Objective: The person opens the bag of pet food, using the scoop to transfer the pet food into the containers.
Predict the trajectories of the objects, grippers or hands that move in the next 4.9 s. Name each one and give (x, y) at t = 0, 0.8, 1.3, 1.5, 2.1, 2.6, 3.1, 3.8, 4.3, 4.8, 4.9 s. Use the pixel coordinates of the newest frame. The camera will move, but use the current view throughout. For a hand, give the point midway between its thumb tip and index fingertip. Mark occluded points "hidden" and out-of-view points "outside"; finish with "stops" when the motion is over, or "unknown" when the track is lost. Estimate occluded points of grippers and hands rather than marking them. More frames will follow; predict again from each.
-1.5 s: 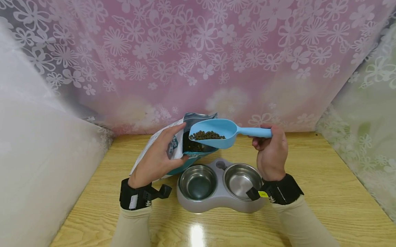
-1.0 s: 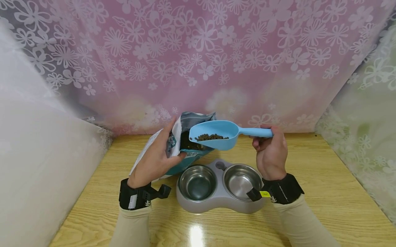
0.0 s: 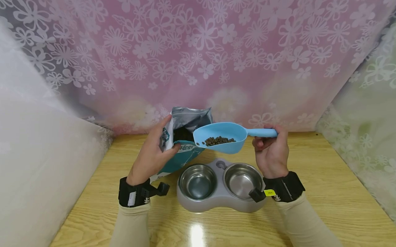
blue plastic scoop: (230, 137) (236, 157) (236, 163) (236, 162) (231, 165) (226, 164) (226, 163) (225, 164) stops
right hand: (272, 126) (271, 132) (266, 132) (267, 132) (259, 133) (251, 135) (247, 137) (246, 138) (243, 141) (238, 150) (237, 153)

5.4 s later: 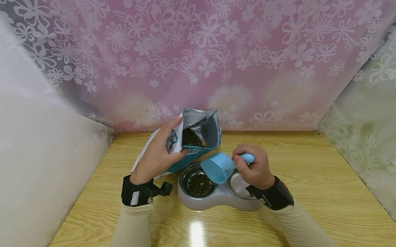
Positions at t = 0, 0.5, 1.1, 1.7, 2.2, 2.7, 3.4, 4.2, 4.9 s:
blue plastic scoop: (223, 166) (225, 166) (224, 132) (215, 138) (213, 142) (202, 147) stops
left hand: (187, 134) (188, 134) (189, 135) (190, 136) (192, 138) (192, 139) (194, 140) stops
right hand: (238, 157) (258, 134) (266, 127) (244, 138) (236, 142) (213, 154) stops

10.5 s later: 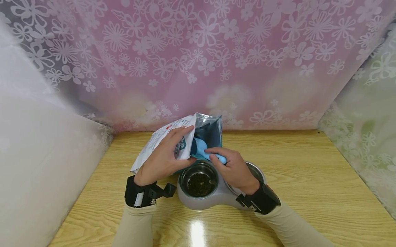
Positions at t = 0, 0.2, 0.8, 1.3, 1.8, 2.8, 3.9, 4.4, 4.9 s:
blue plastic scoop: (202, 150) (203, 149) (205, 147) (206, 144) (214, 142) (227, 136) (256, 147) (257, 157) (259, 158)
right hand: (211, 154) (213, 152) (219, 146) (225, 141) (239, 134) (265, 125) (286, 118) (276, 122) (274, 123)

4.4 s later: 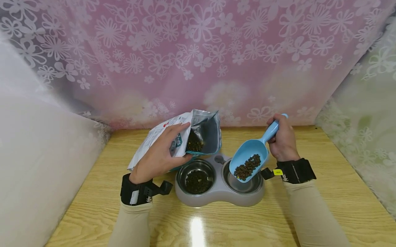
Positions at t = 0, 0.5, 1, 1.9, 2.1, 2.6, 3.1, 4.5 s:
blue plastic scoop: (254, 154) (256, 155) (257, 152) (242, 132) (239, 135) (232, 138) (226, 144) (226, 141)
right hand: (274, 118) (272, 119) (267, 123) (260, 119) (249, 123) (235, 144) (228, 156) (221, 170)

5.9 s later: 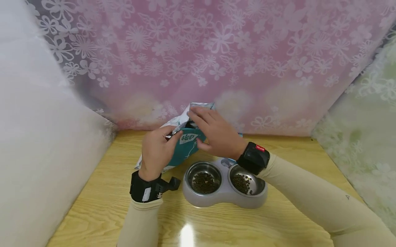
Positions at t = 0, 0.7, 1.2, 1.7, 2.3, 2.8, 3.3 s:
teal and white pet food bag: (181, 141) (172, 142) (173, 144) (174, 147) (172, 147) (161, 139) (164, 140)
left hand: (184, 131) (159, 124) (160, 126) (161, 128) (161, 130) (137, 117) unknown
right hand: (196, 126) (172, 121) (168, 122) (182, 105) (194, 99) (226, 126) (246, 145)

